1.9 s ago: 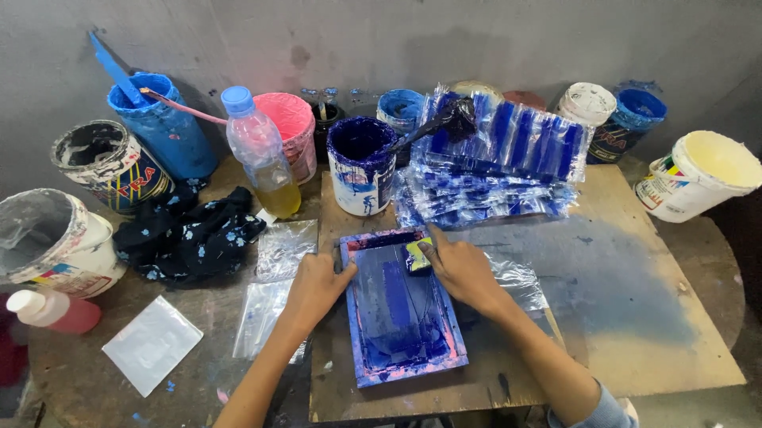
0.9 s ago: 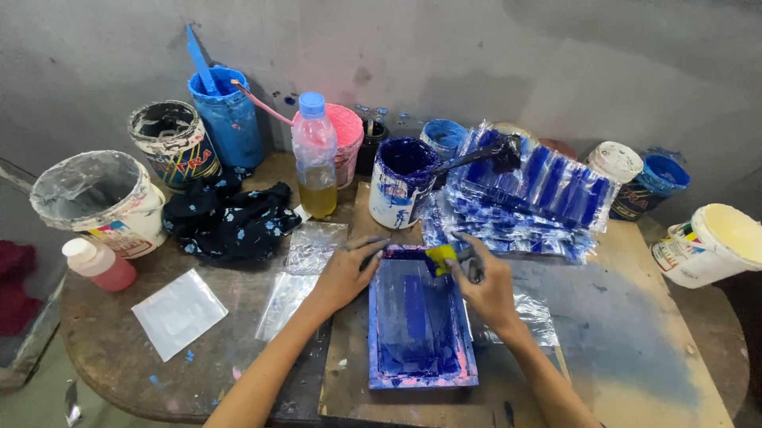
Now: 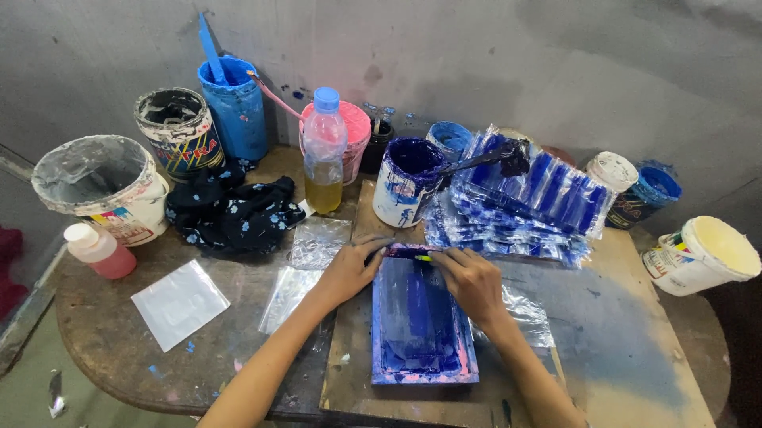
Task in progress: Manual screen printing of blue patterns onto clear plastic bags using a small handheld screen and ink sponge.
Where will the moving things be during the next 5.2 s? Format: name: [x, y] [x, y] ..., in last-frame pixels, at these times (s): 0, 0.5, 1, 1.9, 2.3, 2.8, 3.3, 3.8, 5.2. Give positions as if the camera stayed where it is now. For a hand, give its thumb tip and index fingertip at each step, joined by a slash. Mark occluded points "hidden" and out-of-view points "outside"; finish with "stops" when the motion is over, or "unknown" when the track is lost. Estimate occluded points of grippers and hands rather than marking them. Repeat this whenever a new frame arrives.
yellow ink sponge: [425, 258] [424, 263] [423, 261] [416, 260] [418, 258] [412, 262] [414, 294] [420, 331] [425, 321]
right hand: [441, 262]/[433, 260] [439, 270]/[429, 265] [442, 268]/[432, 264] [428, 267]/[421, 266] [432, 260]/[426, 261] [428, 269]/[417, 264] [439, 306]/[421, 290] [440, 349]/[427, 324] [429, 319]/[429, 311]

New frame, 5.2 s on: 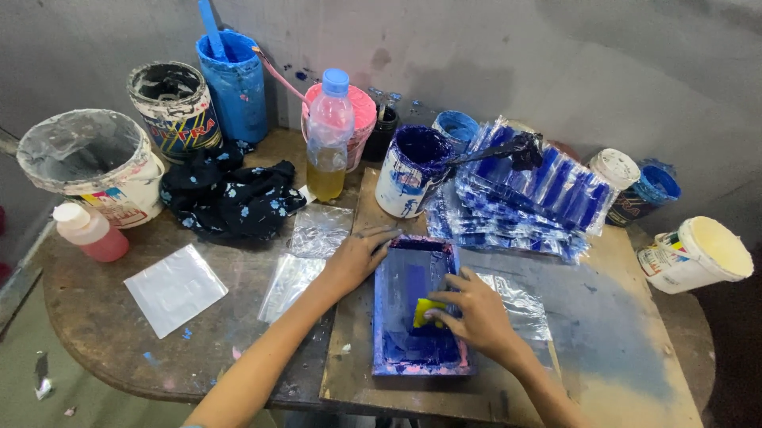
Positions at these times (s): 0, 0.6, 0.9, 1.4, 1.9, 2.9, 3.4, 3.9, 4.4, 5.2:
yellow ink sponge: [426, 313] [422, 274] [420, 252] [430, 244] [448, 252] [460, 255] stops
left hand: [388, 242]/[399, 233] [387, 241]/[399, 232] [390, 240]/[399, 233] [394, 240]/[402, 231] [389, 239]/[375, 224] [394, 257]/[362, 270] stops
right hand: [431, 311]/[431, 303] [426, 275]/[427, 264] [425, 254]/[426, 244] [433, 248]/[437, 239] [446, 247]/[450, 234] [472, 226]/[466, 239] [467, 236]/[464, 245] [457, 245]/[461, 239] [463, 248]/[463, 242] [461, 252]/[460, 241]

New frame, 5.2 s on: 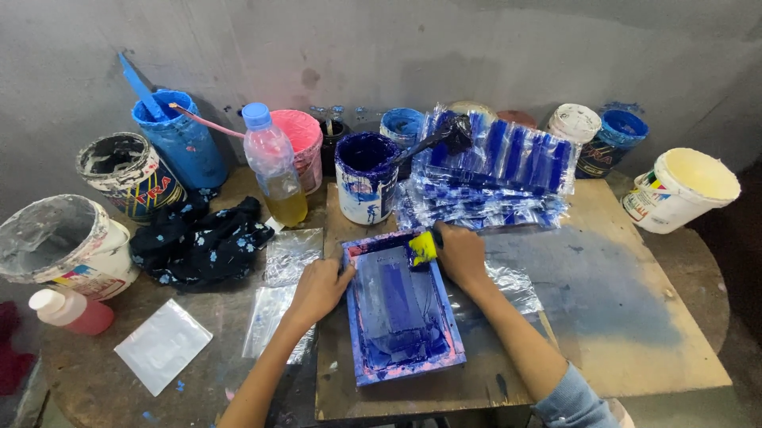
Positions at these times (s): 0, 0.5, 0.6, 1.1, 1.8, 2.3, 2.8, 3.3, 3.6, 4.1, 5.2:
blue screen printing frame: [401, 307] [400, 307] [401, 307] [401, 307] [401, 306] [401, 307] [401, 306] [400, 304] [397, 299] [390, 289] [322, 277]
clear plastic bag: [507, 288] [507, 288] [507, 288] [507, 288] [507, 288] [507, 288] [507, 288] [507, 288] [507, 288] [507, 288] [456, 301]
left hand: [357, 266]/[340, 285] [357, 265]/[341, 282] [356, 265]/[342, 280] [355, 266]/[339, 286] [357, 264]/[343, 265] [356, 265]/[344, 261] [354, 265]/[343, 255] [353, 266]/[341, 280] [350, 263]/[337, 280] [344, 251]/[333, 239] [270, 238]/[263, 219]
right hand: [439, 242]/[435, 231] [439, 241]/[436, 231] [439, 242]/[436, 230] [438, 244]/[437, 230] [438, 246]/[436, 231] [438, 244]/[436, 231] [437, 244]/[435, 229] [435, 249]/[434, 230] [444, 241]/[432, 228] [442, 240]/[424, 227] [421, 277]/[414, 252]

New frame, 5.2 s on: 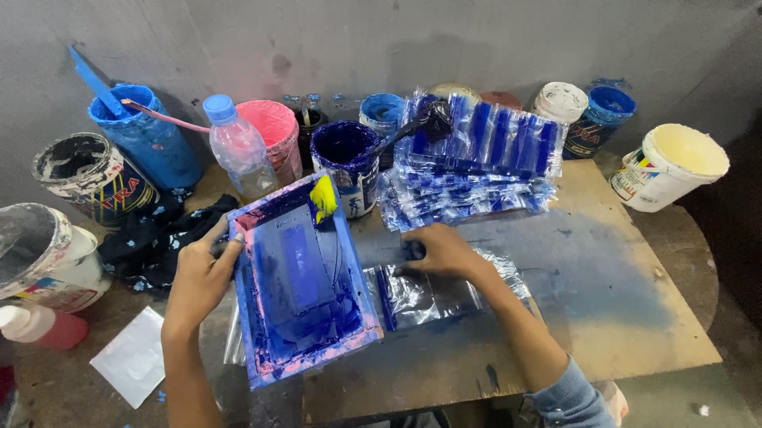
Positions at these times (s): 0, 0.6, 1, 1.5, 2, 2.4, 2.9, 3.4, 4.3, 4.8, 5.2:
blue screen printing frame: [302, 276] [304, 277] [301, 275] [302, 276] [369, 296] [396, 299] [403, 299] stops
clear plastic bag: [443, 292] [441, 296] [436, 303] [443, 289] [458, 290] stops
left hand: [243, 240]/[236, 219] [241, 242]/[233, 223] [235, 241]/[228, 220] [233, 244]/[226, 223] [325, 256]/[313, 232] [347, 256]/[321, 240] [355, 253]/[332, 243] [357, 253]/[336, 239] [360, 255]/[340, 243] [359, 255]/[338, 242] [362, 248]/[332, 234]
right hand: [407, 270]/[400, 244] [403, 274]/[395, 253] [366, 282]/[374, 282] [367, 292]/[363, 288] [422, 206]/[399, 202] [425, 205]/[429, 238] [423, 207]/[435, 243] [422, 210]/[433, 241] [419, 211]/[428, 241] [416, 212]/[421, 227] [414, 213]/[423, 217]

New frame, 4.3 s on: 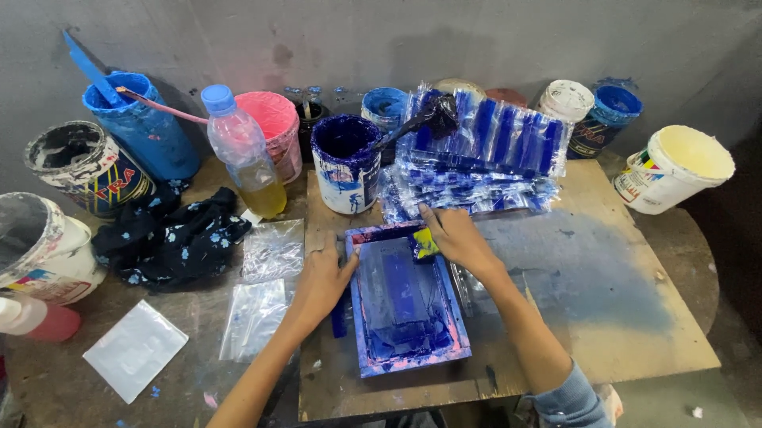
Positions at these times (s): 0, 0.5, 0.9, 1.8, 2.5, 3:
yellow ink sponge: [425, 243] [425, 243] [425, 243] [412, 233] [403, 236] [402, 237]
right hand: [420, 209]/[429, 240] [417, 210]/[422, 226] [416, 212]/[424, 216] [416, 230]/[418, 216] [407, 237]/[407, 230] [409, 238]/[407, 237]

